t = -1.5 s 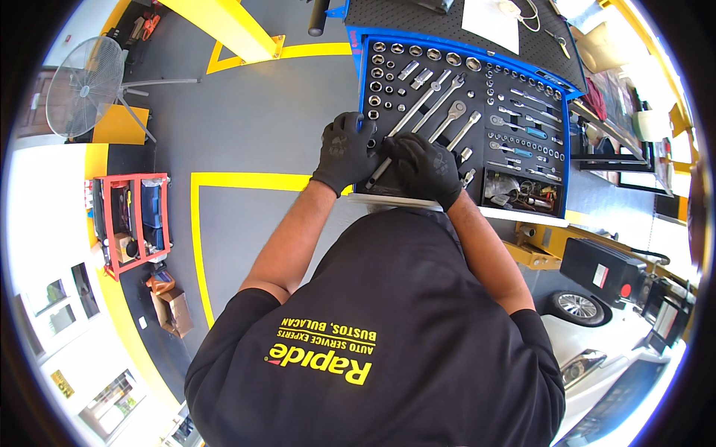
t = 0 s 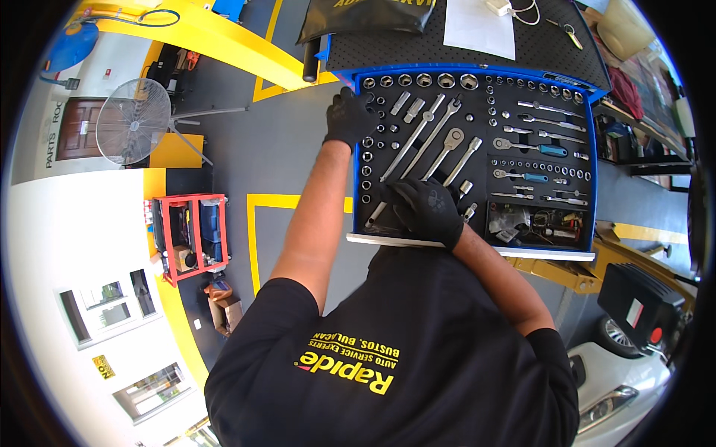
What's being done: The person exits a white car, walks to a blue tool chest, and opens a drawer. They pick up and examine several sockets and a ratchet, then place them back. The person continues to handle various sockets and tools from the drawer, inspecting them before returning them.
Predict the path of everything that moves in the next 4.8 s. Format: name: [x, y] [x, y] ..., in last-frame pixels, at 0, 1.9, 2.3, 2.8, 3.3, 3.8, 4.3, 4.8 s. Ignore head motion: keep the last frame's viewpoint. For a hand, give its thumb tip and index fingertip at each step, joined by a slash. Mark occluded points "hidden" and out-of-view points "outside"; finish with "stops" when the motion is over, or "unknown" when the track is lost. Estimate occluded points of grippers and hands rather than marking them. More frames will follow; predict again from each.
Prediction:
left hand: [374, 114]/[367, 96] [380, 118]/[380, 104] [380, 112]/[378, 99] [379, 110]/[376, 101] [380, 109]/[376, 100] [388, 139]/[378, 100] [391, 142]/[393, 126] [398, 134]/[393, 116]

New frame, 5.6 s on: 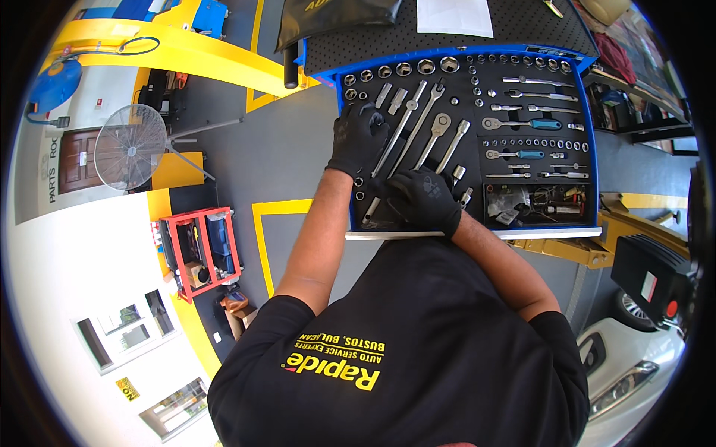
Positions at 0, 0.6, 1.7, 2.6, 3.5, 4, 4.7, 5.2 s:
black cloth rag: [387, 193] [387, 193] [388, 193] [394, 195] [472, 146] [483, 165] [422, 106] [391, 197]
left hand: [383, 126]/[376, 112] [396, 125]/[392, 96] [407, 103]/[401, 70] [442, 102]/[446, 69] [389, 178]/[378, 150] [388, 174]/[380, 153] [361, 163]/[355, 157] [366, 164]/[360, 157]
right hand: [393, 202]/[392, 188] [392, 200]/[392, 188] [392, 202]/[387, 183] [392, 200]/[386, 183] [458, 146]/[479, 106] [470, 155]/[479, 123] [413, 119]/[403, 109] [394, 207]/[387, 200]

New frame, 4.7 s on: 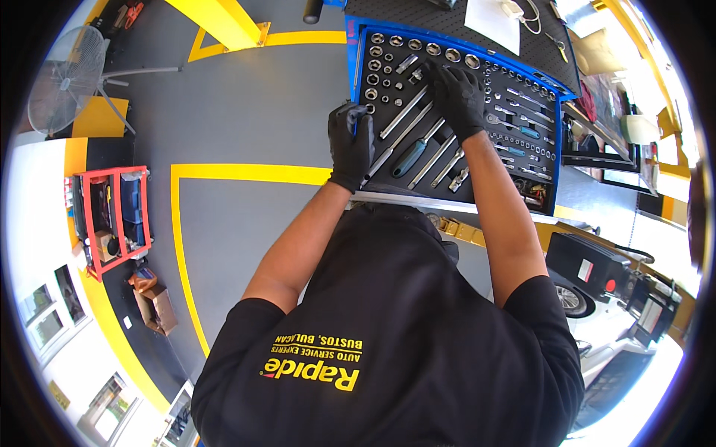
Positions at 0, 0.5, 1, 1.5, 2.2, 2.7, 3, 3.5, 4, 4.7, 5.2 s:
black cloth rag: [436, 84] [393, 160] [395, 178] [422, 173] [486, 182] [486, 180] [479, 165] [410, 176] [418, 164] [462, 142] [503, 181]
short chrome socket extension bar: [447, 169] [447, 169] [447, 169] [447, 169] [447, 169] [445, 174] [448, 164] [421, 133] [443, 118] hidden hidden
left hand: [367, 120]/[362, 112] [368, 123]/[365, 114] [373, 127]/[369, 117] [400, 108]/[401, 90] [454, 157]/[460, 145] [468, 159]/[462, 145] [450, 132]/[448, 127] [407, 110]/[414, 109] [388, 117]/[399, 103] [459, 154]/[460, 119] [506, 194]/[512, 183]
right hand: [424, 92]/[416, 81] [396, 170]/[388, 163] [412, 180]/[406, 167] [439, 173]/[440, 161] [517, 187]/[508, 158] [516, 189]/[511, 164] [501, 174]/[495, 156] [415, 148]/[403, 146] [434, 136]/[421, 116] [490, 121]/[480, 106] [532, 157]/[513, 130]

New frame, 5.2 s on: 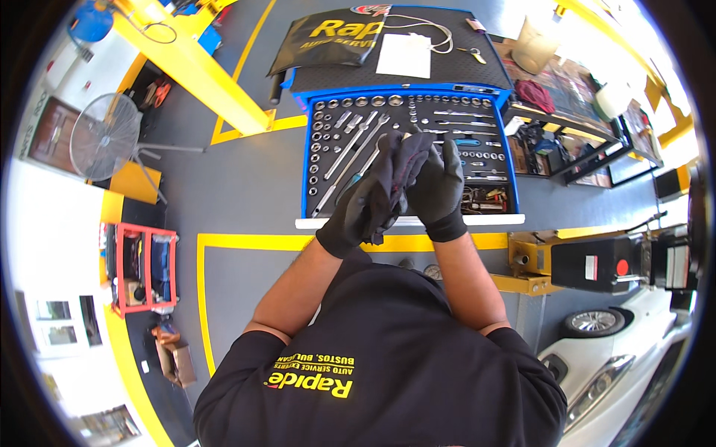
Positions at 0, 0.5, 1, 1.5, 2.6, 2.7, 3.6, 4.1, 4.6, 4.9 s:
black cloth rag: [396, 173] [371, 219] [370, 200] [352, 203] [298, 191] [303, 198] [301, 180] [292, 156] [253, 196] [303, 183]
short chrome socket extension bar: hidden [383, 180] hidden hidden [251, 167] [250, 171] [238, 189] [231, 200] [256, 198] [267, 204]
left hand: [377, 175]/[404, 172] [371, 191]/[366, 162] [375, 201]/[371, 194] [340, 204]/[343, 193] [293, 195]/[293, 189] [284, 194]/[291, 181] [298, 183]/[292, 195] [278, 168]/[276, 154] [223, 197]/[238, 173] [301, 196]/[280, 176]
right hand: [426, 147]/[404, 133] [394, 164]/[372, 158] [381, 187]/[381, 155] [342, 178]/[332, 165] [301, 169]/[293, 170] [306, 158]/[297, 167] [313, 219]/[314, 227] [303, 212]/[307, 222] [313, 224]/[316, 223] [314, 230]/[315, 227]

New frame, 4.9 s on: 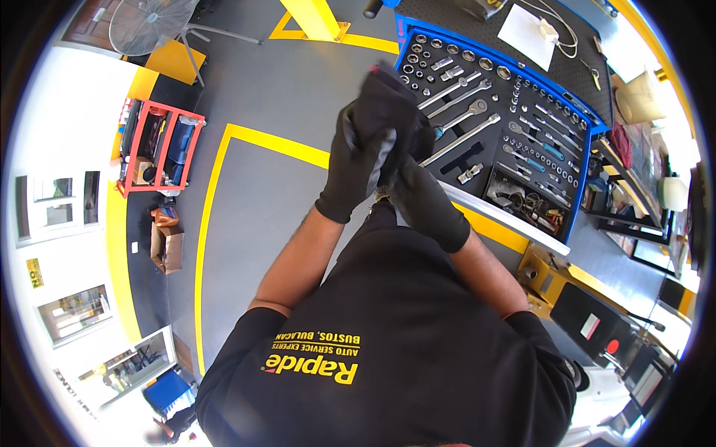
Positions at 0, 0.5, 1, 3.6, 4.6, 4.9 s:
black cloth rag: [394, 117] [395, 115] [397, 118] [236, 128] [175, 70] [168, 71]
short chrome socket extension bar: [385, 145] [394, 162] [403, 179] hidden hidden hidden
large metal pedestal fan: [151, 20] [151, 20] [151, 20] [151, 20] [151, 20] [119, 25]
left hand: [388, 132]/[366, 97] [373, 122]/[377, 100] [393, 126]/[391, 115] [230, 100]/[243, 91] [175, 67]/[176, 64] [162, 66]/[167, 68]
right hand: [384, 175]/[385, 171] [388, 170]/[380, 189] [384, 182]/[382, 170] [253, 108]/[259, 107] [196, 3]/[199, 4] outside

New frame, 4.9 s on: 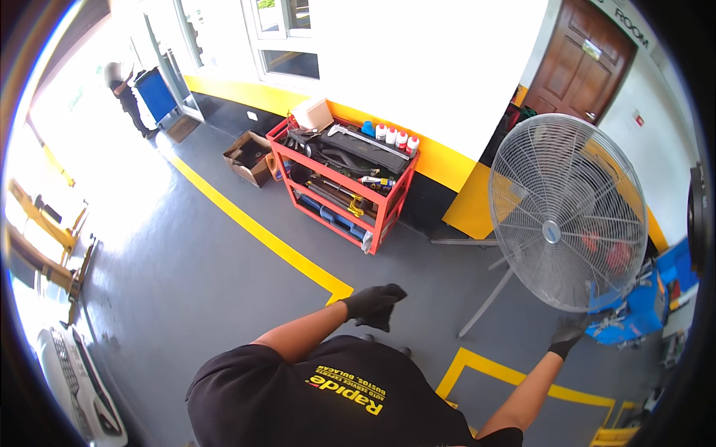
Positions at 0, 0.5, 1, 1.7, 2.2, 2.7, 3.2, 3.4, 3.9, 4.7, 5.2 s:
black cloth rag: [380, 313] [360, 318] [366, 327] [262, 391] [181, 396] outside outside hidden outside outside outside
short chrome socket extension bar: hidden hidden hidden [246, 358] [164, 385] outside outside outside hidden hidden hidden
large metal pedestal fan: [567, 212] [572, 214] [566, 212] hidden hidden [503, 387] stops
left hand: [397, 301]/[396, 302] [366, 309]/[367, 304] [368, 315]/[371, 315] [247, 373]/[246, 360] [178, 399]/[177, 395] outside unknown
right hand: [592, 319]/[586, 316] [611, 300]/[612, 299] [575, 303]/[575, 294] [251, 363]/[247, 364] [166, 389]/[165, 388] outside unknown

